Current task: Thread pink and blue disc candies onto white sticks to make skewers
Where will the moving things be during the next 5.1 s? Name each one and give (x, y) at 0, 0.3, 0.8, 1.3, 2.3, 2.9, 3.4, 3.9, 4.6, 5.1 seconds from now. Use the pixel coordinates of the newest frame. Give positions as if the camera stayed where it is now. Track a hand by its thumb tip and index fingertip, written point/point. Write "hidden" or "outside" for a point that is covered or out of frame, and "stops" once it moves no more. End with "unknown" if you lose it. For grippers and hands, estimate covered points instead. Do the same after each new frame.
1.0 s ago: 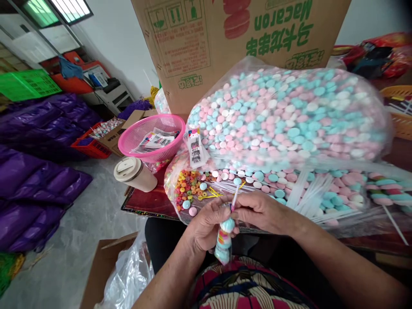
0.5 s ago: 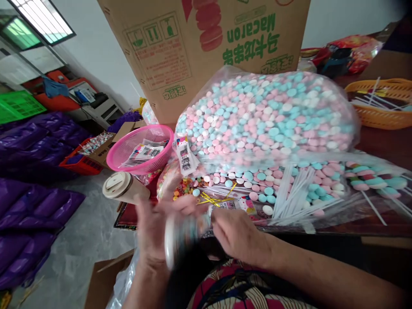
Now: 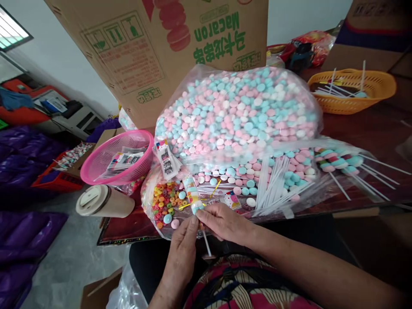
wrapped candy skewer: (194, 197) (211, 198) (311, 193) hidden hidden hidden hidden hidden hidden hidden
pink and blue candy skewer: hidden hidden hidden hidden hidden hidden (340, 163) (281, 183) (255, 200) (260, 203)
clear printed wrapper: (222, 202) (222, 202) (222, 202) (221, 203) (244, 192) (227, 194) (217, 198) (220, 201) (214, 211) (219, 212)
left hand: (196, 216)/(205, 214) (216, 210)/(221, 215) (238, 217)/(233, 222) (221, 194)/(217, 196) (241, 201)/(235, 196) (220, 204)/(227, 198) (212, 206)/(220, 201) (215, 211)/(223, 205) (209, 217)/(216, 228) (211, 218)/(219, 228)
right hand: (195, 214)/(208, 227) (210, 199)/(218, 223) (276, 208)/(269, 209) unknown

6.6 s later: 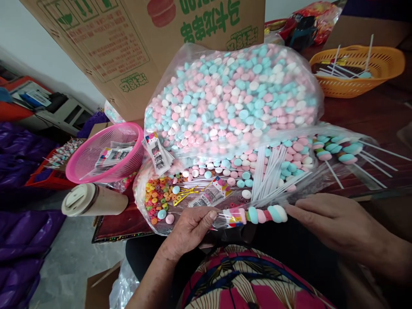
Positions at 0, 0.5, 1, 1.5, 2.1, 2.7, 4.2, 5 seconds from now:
pink and blue candy skewer: (257, 215) (240, 212) (238, 212) (239, 213) (234, 208) (229, 211) (201, 261) (187, 237)
clear printed wrapper: (224, 219) (227, 214) (227, 212) (227, 211) (228, 209) (229, 211) (200, 263) (186, 241)
left hand: (214, 215)/(221, 223) (243, 228)/(235, 215) (234, 215)/(225, 205) (254, 229)/(243, 184) (219, 213)/(215, 204) (243, 220)/(237, 211) unknown

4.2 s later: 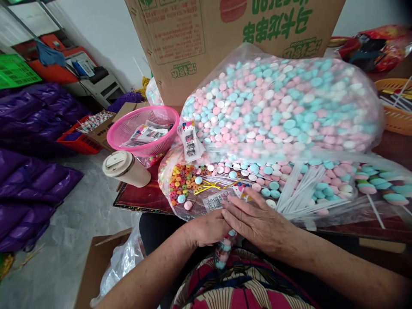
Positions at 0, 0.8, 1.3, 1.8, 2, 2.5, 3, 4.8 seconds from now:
pink and blue candy skewer: (225, 249) (208, 224) (218, 213) (219, 214) (223, 219) (224, 226) (228, 219) hidden
clear printed wrapper: (225, 251) (208, 227) (218, 216) (219, 217) (223, 222) (223, 229) (227, 223) hidden
gold twist tie: hidden hidden (226, 193) (222, 193) (220, 192) (232, 200) (234, 191) hidden
clear printed wrapper: (220, 198) (220, 198) hidden hidden hidden hidden hidden (227, 187)
right hand: (245, 219)/(230, 213) (235, 183)/(234, 188) (231, 184)/(229, 189) (234, 187)/(228, 189) (228, 195)/(222, 183) (233, 204)/(229, 206) (243, 194)/(242, 204) unknown

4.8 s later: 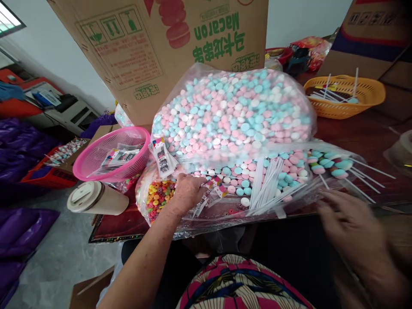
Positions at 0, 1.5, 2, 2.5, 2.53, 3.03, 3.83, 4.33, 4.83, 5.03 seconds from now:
pink and blue candy skewer: hidden (349, 165) (277, 192) (257, 204) (255, 203) (244, 210) (238, 211) (237, 208) (234, 216) (240, 221)
clear printed wrapper: (205, 196) (232, 187) (229, 196) (236, 206) (235, 205) (237, 211) (226, 212) (227, 208) (230, 216) (238, 221)
left hand: (206, 190)/(205, 186) (228, 195)/(237, 192) (223, 201)/(231, 199) (233, 206)/(236, 203) (233, 206)/(235, 200) (252, 226)/(249, 207) (234, 233)/(230, 202) (217, 201)/(217, 203) (238, 230)/(236, 213) (243, 229)/(242, 222)

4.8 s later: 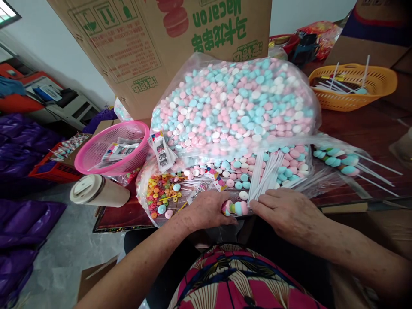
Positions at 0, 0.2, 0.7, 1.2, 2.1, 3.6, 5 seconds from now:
pink and blue candy skewer: (232, 208) (237, 213) (228, 207) (228, 203) (226, 203) (201, 224) (183, 258)
clear printed wrapper: (227, 208) (236, 213) (222, 207) (223, 203) (219, 202) (198, 226) (181, 262)
left hand: (235, 221)/(234, 205) (240, 220)/(239, 214) (220, 222)/(221, 208) (221, 208)/(217, 195) (209, 205)/(208, 201) (206, 214)/(208, 220) (201, 232)/(195, 245)
right hand: (264, 209)/(254, 212) (257, 214)/(250, 218) (261, 209)/(257, 214) (250, 203)/(255, 214) (255, 206)/(256, 214) (223, 202)/(207, 194) (201, 229)/(193, 228)

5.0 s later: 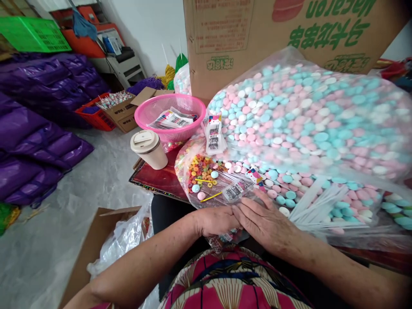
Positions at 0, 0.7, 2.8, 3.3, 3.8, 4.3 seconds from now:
pink and blue candy skewer: (222, 239) (190, 227) (245, 180) (332, 207) hidden hidden
clear printed wrapper: (220, 242) (189, 231) (246, 175) (329, 204) hidden hidden
clear printed wrapper: (239, 188) (239, 188) (239, 188) (239, 188) (240, 187) (260, 196)
left hand: (245, 225)/(238, 234) (197, 203)/(197, 208) unknown
right hand: (250, 222)/(236, 217) (214, 194)/(214, 198) (245, 194)/(250, 206) (338, 221)/(333, 209) (397, 273)/(390, 258) (272, 199)/(275, 211)

